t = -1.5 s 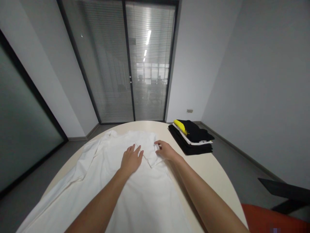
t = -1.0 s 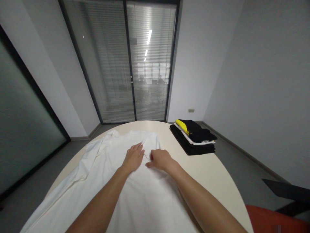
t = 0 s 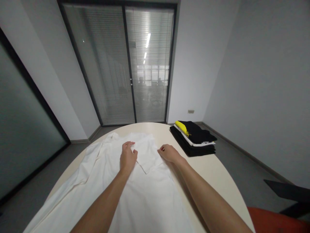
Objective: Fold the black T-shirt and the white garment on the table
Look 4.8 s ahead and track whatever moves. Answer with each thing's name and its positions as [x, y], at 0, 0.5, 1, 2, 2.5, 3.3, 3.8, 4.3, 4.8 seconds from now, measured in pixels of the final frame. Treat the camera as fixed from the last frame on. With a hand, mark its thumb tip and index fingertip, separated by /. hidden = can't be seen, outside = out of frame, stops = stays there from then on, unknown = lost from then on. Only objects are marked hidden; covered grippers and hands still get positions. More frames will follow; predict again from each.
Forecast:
white T-shirt: [128, 186] [128, 184] [130, 183] [136, 180] [132, 184] stops
left hand: [134, 150]/[135, 144] [139, 154]/[138, 147] [143, 155]/[140, 147] [134, 144]/[131, 139] [98, 151]/[96, 153] [131, 152]/[128, 146] [130, 154]/[126, 148] [137, 154]/[136, 145] [140, 157]/[139, 148]
right hand: [159, 151]/[161, 153] [158, 150]/[157, 144] [151, 155]/[152, 147] [160, 149]/[165, 142] [153, 151]/[155, 146] [152, 153]/[153, 146] [154, 154]/[155, 154] [152, 154]/[152, 156] [150, 153]/[151, 148]

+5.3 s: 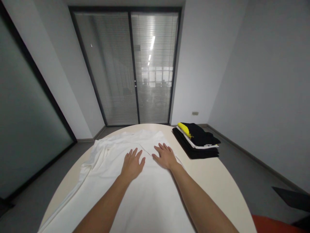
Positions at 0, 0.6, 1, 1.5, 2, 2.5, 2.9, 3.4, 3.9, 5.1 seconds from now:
white T-shirt: [134, 184] [132, 189] [133, 186] [132, 183] [133, 183] [134, 184] [133, 185] [131, 185] [131, 184] [150, 175]
left hand: [144, 159]/[142, 151] [140, 163]/[137, 151] [146, 166]/[149, 152] [147, 164]/[148, 152] [147, 164]/[148, 153] [147, 164]/[149, 152] [147, 163]/[148, 153] [140, 154]/[143, 147] [134, 151]/[140, 147] [160, 146]/[159, 141]

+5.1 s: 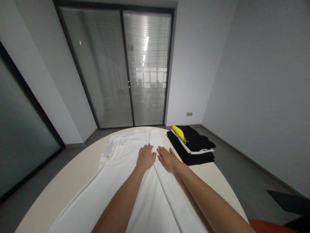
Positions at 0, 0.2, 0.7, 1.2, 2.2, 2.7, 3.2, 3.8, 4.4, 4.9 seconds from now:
white T-shirt: [142, 186] [142, 185] [137, 187] [137, 184] [136, 197] [134, 199] stops
left hand: [153, 152]/[153, 146] [152, 149]/[153, 145] [114, 157]/[112, 151] [120, 154]/[116, 148] [148, 183]/[145, 168] [144, 179]/[146, 163] [145, 185]/[156, 176] [143, 185]/[154, 176] [144, 177]/[149, 174] [155, 222]/[165, 205]
right hand: [158, 156]/[157, 149] [158, 154]/[157, 148] [156, 154]/[156, 155] [153, 151]/[153, 145] [177, 182]/[184, 184] outside/[160, 192] outside/[151, 231] outside outside [161, 177]/[156, 168]

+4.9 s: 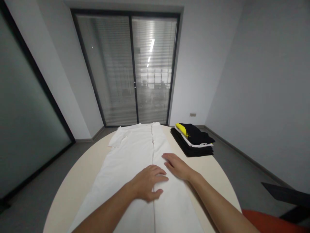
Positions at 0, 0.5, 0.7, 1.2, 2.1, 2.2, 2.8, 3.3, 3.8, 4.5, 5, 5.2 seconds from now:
left hand: [161, 194]/[169, 183] outside/[188, 221] [172, 209]/[178, 197] [164, 194]/[170, 181] [164, 198]/[171, 179] [164, 198]/[171, 178] [162, 201]/[171, 178] [164, 204]/[171, 178] unknown
right hand: [166, 163]/[162, 156] [167, 163]/[166, 165] [166, 162]/[166, 165] [157, 152]/[160, 149] [157, 149]/[153, 149] [156, 149]/[153, 149] [156, 152]/[156, 145] [158, 149]/[153, 148] [157, 150]/[157, 144] [155, 137]/[159, 132] [155, 134]/[158, 134] [160, 138]/[160, 136]

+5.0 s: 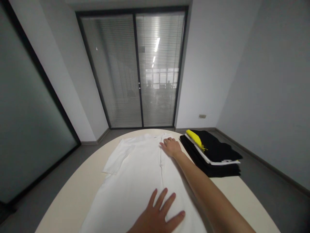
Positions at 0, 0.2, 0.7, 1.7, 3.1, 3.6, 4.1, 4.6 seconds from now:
white T-shirt: [147, 186] [147, 186] [147, 186] [149, 188] [151, 189] [156, 190] stops
left hand: [172, 231]/[184, 214] outside/[186, 213] outside [153, 188]/[148, 172] [99, 160]/[94, 157] [104, 164]/[108, 157] [127, 168]/[132, 156] [129, 175]/[133, 162]
right hand: [161, 143]/[165, 142] [168, 149]/[167, 146] [165, 164]/[168, 155] [168, 161]/[168, 153] [166, 156]/[175, 154] [136, 172]/[137, 165] [138, 171]/[138, 154] [135, 167]/[139, 157]

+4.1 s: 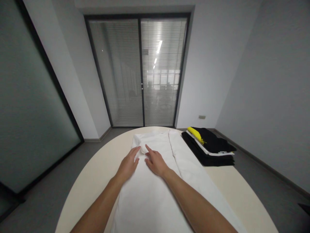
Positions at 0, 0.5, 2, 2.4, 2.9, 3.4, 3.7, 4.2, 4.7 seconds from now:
white T-shirt: [161, 183] [160, 182] [161, 179] [160, 177] [161, 175] [161, 176] [162, 180] [161, 188] [161, 187]
left hand: [137, 157]/[141, 147] [139, 163]/[142, 152] [139, 163]/[139, 154] stops
right hand: [147, 160]/[146, 145] [143, 157]/[146, 149] [151, 147]/[149, 145] [144, 145]/[139, 139] [136, 141]/[135, 138] [138, 141]/[137, 140] [144, 149]/[146, 147] [150, 161]/[150, 152] [149, 161]/[149, 153]

